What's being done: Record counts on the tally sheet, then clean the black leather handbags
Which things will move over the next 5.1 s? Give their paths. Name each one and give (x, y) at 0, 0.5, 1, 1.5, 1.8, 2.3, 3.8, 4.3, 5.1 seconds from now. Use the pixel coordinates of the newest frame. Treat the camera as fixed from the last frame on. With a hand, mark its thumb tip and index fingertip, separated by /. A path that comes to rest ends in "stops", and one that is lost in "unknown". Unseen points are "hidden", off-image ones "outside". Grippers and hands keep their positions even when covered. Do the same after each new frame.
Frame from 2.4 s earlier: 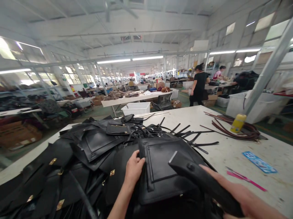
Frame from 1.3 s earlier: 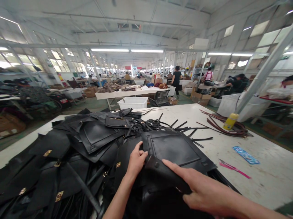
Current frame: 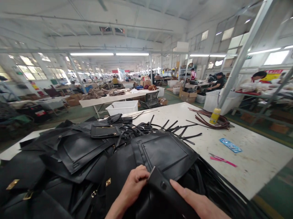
black handheld trimmer with hose: (170, 195) (202, 169) (210, 174) (218, 177) (210, 173) (205, 158) (165, 156) (141, 141) (161, 162)
black leather handbag piece with front pocket and gold clasp: (151, 159) (153, 157) (154, 158) (154, 157) (151, 157) (156, 162) (141, 173) (141, 179) (146, 181)
left hand: (152, 179)/(152, 187) (188, 187)/(182, 163) (184, 173)/(186, 171) (183, 172)/(188, 169) (184, 175)/(189, 173) (194, 186)/(191, 176) (188, 179)/(185, 163) (185, 177)/(186, 164) (135, 173)/(134, 161)
right hand: outside/(169, 184) (213, 192)/(203, 158) (229, 198)/(208, 163) (238, 201)/(215, 165) (230, 197)/(206, 161) (216, 173)/(198, 146) (183, 170)/(162, 149) (150, 154)/(138, 134) (178, 179)/(157, 151)

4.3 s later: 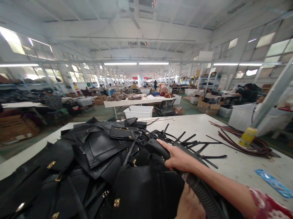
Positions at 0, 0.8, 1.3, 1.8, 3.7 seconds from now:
black handheld trimmer with hose: (160, 151) (182, 182) (195, 169) hidden (190, 188)
black leather handbag piece with front pocket and gold clasp: (153, 192) (162, 198) (167, 192) (168, 149) (181, 174)
left hand: (207, 207)/(209, 191) (151, 185)/(150, 171) (154, 178)/(153, 174) (170, 168)/(171, 166) (157, 181)/(144, 163)
right hand: (170, 169)/(157, 142) (204, 210)/(177, 167) (207, 195)/(194, 157) unknown

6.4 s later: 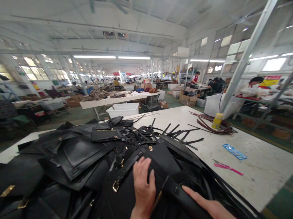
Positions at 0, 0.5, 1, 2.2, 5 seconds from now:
black handheld trimmer with hose: (193, 191) (187, 181) (180, 156) (226, 167) (165, 188)
black leather handbag piece with front pocket and gold clasp: (142, 186) (153, 180) (165, 184) (149, 152) (146, 180)
left hand: (148, 169)/(146, 158) (145, 171)/(145, 168) (156, 175)/(156, 168) (156, 171)/(166, 159) (126, 164)/(127, 161)

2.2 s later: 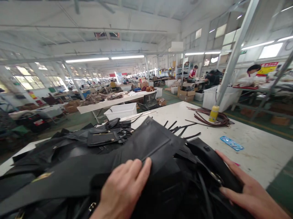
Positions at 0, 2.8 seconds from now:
black handheld trimmer with hose: (214, 164) (149, 193)
black leather handbag piece with front pocket and gold clasp: (137, 155) (140, 183)
left hand: (137, 176)/(149, 163) (117, 169)/(118, 165)
right hand: (220, 184)/(218, 153) outside/(146, 178)

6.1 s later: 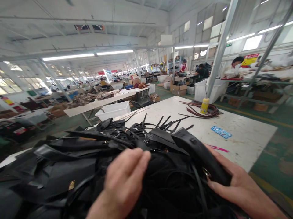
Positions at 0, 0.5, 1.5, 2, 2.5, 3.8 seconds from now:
black handheld trimmer with hose: (202, 156) (222, 163) (185, 160) (185, 174) (187, 190) outside
black leather handbag piece with gold zipper and wrapped handle: (154, 174) (160, 172) (157, 171) (152, 176) (147, 182) (152, 180)
right hand: (209, 181)/(202, 147) (229, 181)/(221, 152) (198, 179)/(184, 151) (200, 195)/(178, 164) (209, 214)/(180, 174) outside/(161, 218)

